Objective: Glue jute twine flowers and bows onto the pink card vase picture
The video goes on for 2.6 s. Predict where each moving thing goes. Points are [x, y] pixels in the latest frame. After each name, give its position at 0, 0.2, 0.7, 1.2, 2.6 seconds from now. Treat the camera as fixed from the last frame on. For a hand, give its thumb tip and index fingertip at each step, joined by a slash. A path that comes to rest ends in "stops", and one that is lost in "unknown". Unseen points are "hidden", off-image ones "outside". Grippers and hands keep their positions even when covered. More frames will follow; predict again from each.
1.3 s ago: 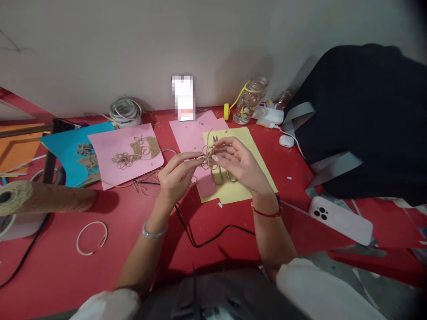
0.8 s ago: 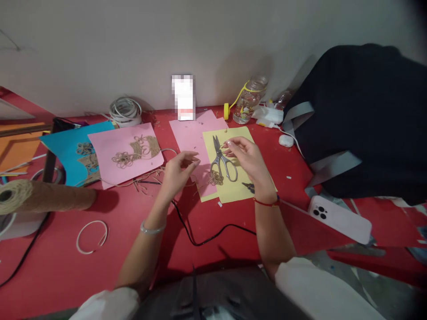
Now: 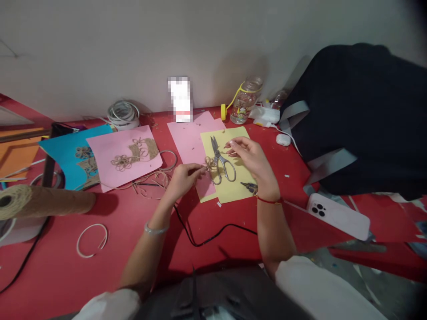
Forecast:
jute twine flower: [209, 164] [204, 156] [206, 156] [206, 161] [215, 162]
left hand: [207, 171]/[207, 174] [202, 162]/[204, 165] [205, 163]/[206, 164] [209, 169]/[207, 167] [217, 170]/[213, 168]
right hand: [229, 142]/[228, 145] [224, 144]/[220, 147] [216, 146]/[215, 150] [227, 141]/[228, 147] [221, 153]/[223, 158]

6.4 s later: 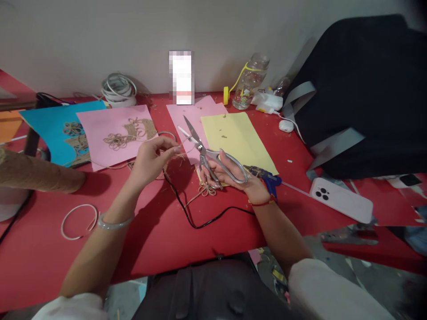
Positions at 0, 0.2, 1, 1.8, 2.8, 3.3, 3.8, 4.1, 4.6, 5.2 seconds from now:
jute twine flower: [207, 188] [207, 188] [207, 188] [207, 188] [207, 188] [207, 188] [207, 188] [207, 188] [207, 188] [215, 177]
grey-handled scissors: hidden [209, 151] [212, 150] [205, 162] [203, 162] [203, 162] [210, 158] [216, 152] [213, 142] [215, 147]
short jute twine piece: [183, 144] [188, 146] [178, 129] [178, 140] [182, 145] [182, 147] [174, 157] [175, 165] [186, 163] [183, 143]
left hand: [180, 146]/[177, 149] [185, 153]/[184, 153] [173, 142]/[174, 144] [175, 145]/[178, 147] [177, 148]/[181, 152] [177, 150]/[181, 152] [173, 161]/[174, 161] [170, 166]/[163, 175] [185, 167]/[182, 163] [181, 148]/[176, 152]

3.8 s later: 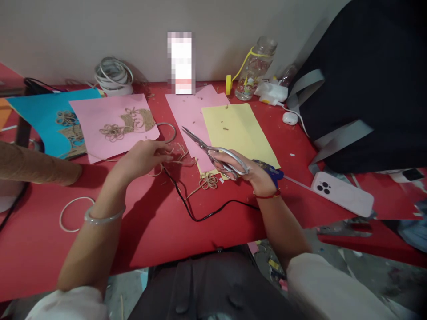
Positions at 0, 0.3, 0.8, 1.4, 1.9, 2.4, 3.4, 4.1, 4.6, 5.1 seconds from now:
jute twine flower: [209, 180] [209, 180] [209, 180] [216, 169] [222, 159] [209, 161] [210, 170] [212, 188] stops
grey-handled scissors: [211, 150] [217, 144] [214, 134] [215, 139] stops
short jute twine piece: [173, 149] [174, 157] [186, 155] [182, 134] [180, 140] [191, 146] [182, 134] [198, 161] [194, 173] [194, 171]
left hand: [172, 154]/[173, 154] [169, 158]/[161, 168] [184, 160]/[181, 156] [180, 140]/[175, 144] [180, 136]/[174, 142] [196, 148]/[192, 152] [182, 138]/[180, 143] [198, 163]/[193, 166] [193, 177]/[189, 178] unknown
right hand: [209, 151]/[221, 168] [215, 148]/[225, 161] [214, 145]/[219, 146] [202, 185]/[202, 190] [236, 157]/[240, 157] [221, 165]/[223, 165] [219, 171]/[221, 171] [231, 200]/[235, 201] [265, 179]/[274, 186] [265, 176]/[265, 179]

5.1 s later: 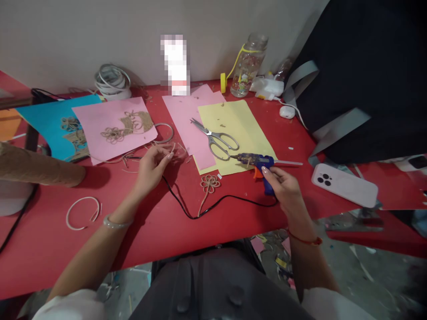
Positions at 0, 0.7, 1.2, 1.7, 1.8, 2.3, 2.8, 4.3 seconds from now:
jute twine flower: [210, 184] [210, 184] [210, 184] [210, 184] [211, 183] [211, 180] [199, 164] [206, 175]
blue hot glue gun: [261, 164] [258, 175] [267, 160] [269, 155] [269, 155] [270, 154] [270, 155] [238, 179]
right hand: [262, 170]/[263, 173] [250, 188]/[247, 190] [255, 171]/[253, 172] [257, 165]/[254, 166] [256, 165]/[253, 167] [257, 165]/[254, 167] [257, 165]/[256, 167] [233, 189]/[237, 198]

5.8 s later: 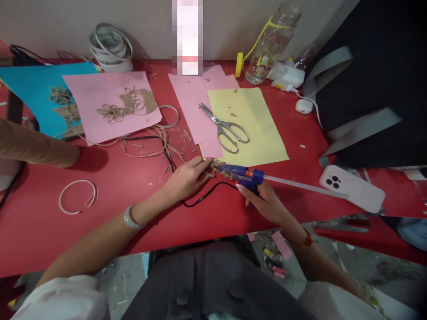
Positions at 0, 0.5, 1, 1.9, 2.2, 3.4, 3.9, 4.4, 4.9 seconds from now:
blue hot glue gun: [246, 176] [253, 183] [285, 168] [279, 170] stops
short jute twine piece: hidden hidden hidden [215, 185] [220, 176] [213, 181] [217, 181] stops
left hand: [211, 173]/[214, 160] [212, 173]/[214, 160] [195, 158]/[203, 148] [212, 182]/[222, 167] [201, 171]/[204, 161] [210, 182]/[213, 160] [209, 181]/[214, 174] [215, 178]/[217, 176] [219, 180]/[217, 177]
right hand: [237, 186]/[245, 198] [242, 193]/[239, 192] [283, 171]/[276, 184] [218, 191]/[223, 199] [220, 181]/[224, 187] [213, 183]/[216, 187] [215, 184]/[217, 186] [228, 180]/[227, 183] [221, 179]/[221, 180]

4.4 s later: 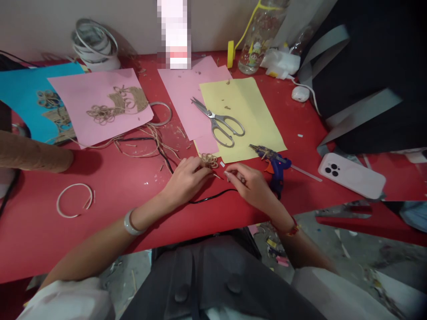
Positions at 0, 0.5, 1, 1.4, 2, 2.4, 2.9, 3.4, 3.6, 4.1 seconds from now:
left hand: [211, 174]/[213, 172] [214, 175]/[213, 172] [212, 169]/[210, 169] [216, 171]/[212, 170] [215, 164]/[215, 165] [213, 163]/[213, 166] [204, 159]/[208, 156] [200, 169]/[211, 156] stops
right hand: [223, 175]/[223, 177] [216, 174]/[217, 176] [220, 173]/[220, 173] [219, 168]/[220, 170] [215, 172]/[216, 170] [215, 169]/[213, 169] [213, 168]/[211, 169] [213, 168]/[211, 168] [213, 168]/[212, 169] [215, 168]/[216, 170]

